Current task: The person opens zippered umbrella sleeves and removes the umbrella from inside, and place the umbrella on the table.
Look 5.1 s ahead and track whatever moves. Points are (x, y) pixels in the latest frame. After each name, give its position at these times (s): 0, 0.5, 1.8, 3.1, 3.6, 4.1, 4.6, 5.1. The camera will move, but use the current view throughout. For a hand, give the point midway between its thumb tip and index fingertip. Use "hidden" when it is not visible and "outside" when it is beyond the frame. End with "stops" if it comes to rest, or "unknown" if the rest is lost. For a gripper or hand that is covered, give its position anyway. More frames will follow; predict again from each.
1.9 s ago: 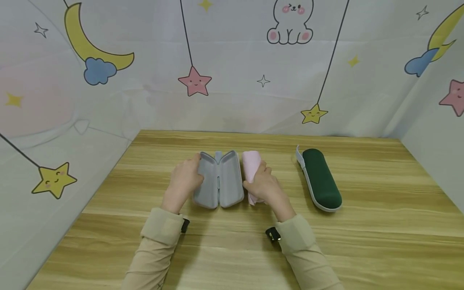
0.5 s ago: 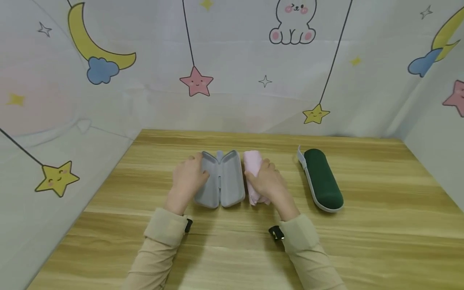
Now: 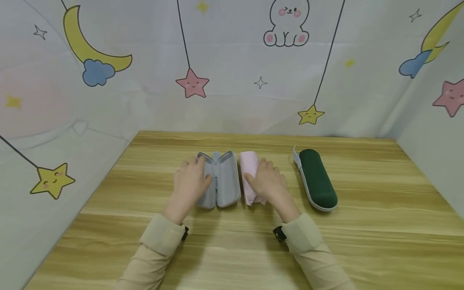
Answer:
left hand: (204, 168) (221, 169) (257, 179) (281, 181) (290, 180) (301, 180) (315, 179) (325, 185)
right hand: (250, 165) (260, 165) (272, 173) (293, 173) (298, 168) (300, 162) (300, 156) (298, 153)

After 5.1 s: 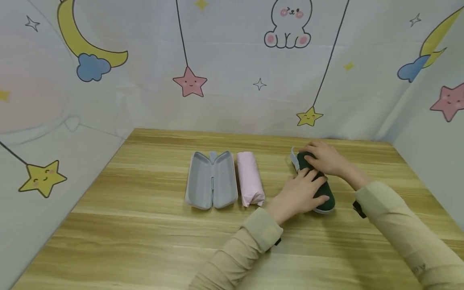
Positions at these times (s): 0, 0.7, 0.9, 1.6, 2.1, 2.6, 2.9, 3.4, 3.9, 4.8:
right hand: (296, 154) (292, 154) (290, 154) (286, 156) (286, 159) (286, 156) (286, 155) (287, 154) (288, 153) (290, 151)

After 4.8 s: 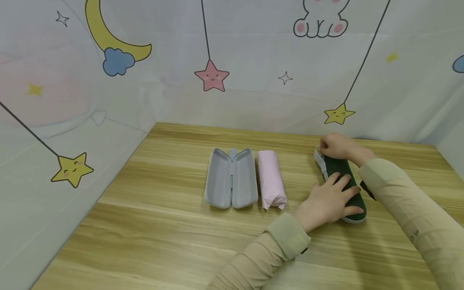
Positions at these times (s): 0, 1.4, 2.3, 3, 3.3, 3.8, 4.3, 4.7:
right hand: (315, 151) (320, 152) (324, 152) (326, 151) (322, 149) (325, 151) (327, 150) (329, 151)

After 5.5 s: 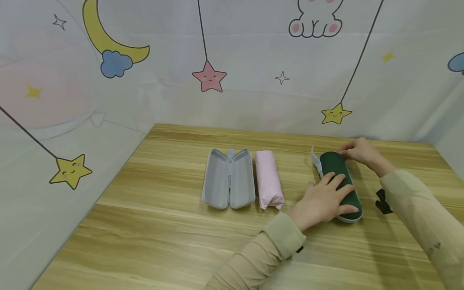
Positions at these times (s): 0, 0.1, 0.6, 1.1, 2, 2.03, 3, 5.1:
right hand: (333, 152) (333, 153) (333, 153) (334, 153) (336, 155) (336, 155) (338, 158) (341, 167)

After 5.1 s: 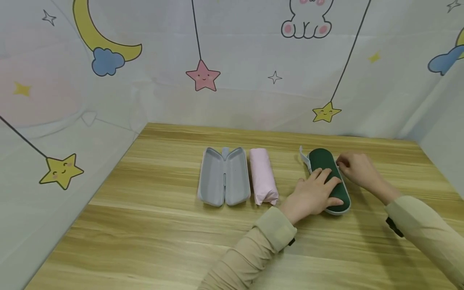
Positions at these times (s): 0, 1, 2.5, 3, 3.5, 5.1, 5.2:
right hand: (332, 163) (334, 168) (337, 176) (337, 178) (339, 181) (341, 187) (341, 187)

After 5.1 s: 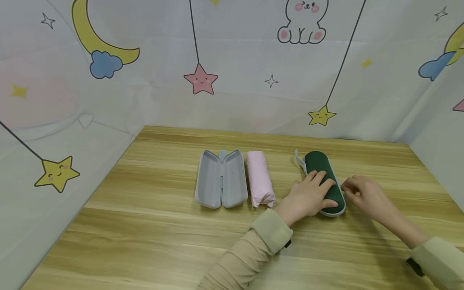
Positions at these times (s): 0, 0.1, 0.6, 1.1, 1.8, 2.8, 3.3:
right hand: (336, 190) (336, 190) (337, 192) (338, 194) (339, 198) (341, 203) (342, 204)

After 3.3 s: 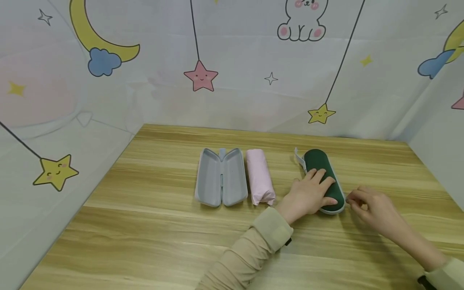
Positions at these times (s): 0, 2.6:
right hand: (341, 202) (340, 215)

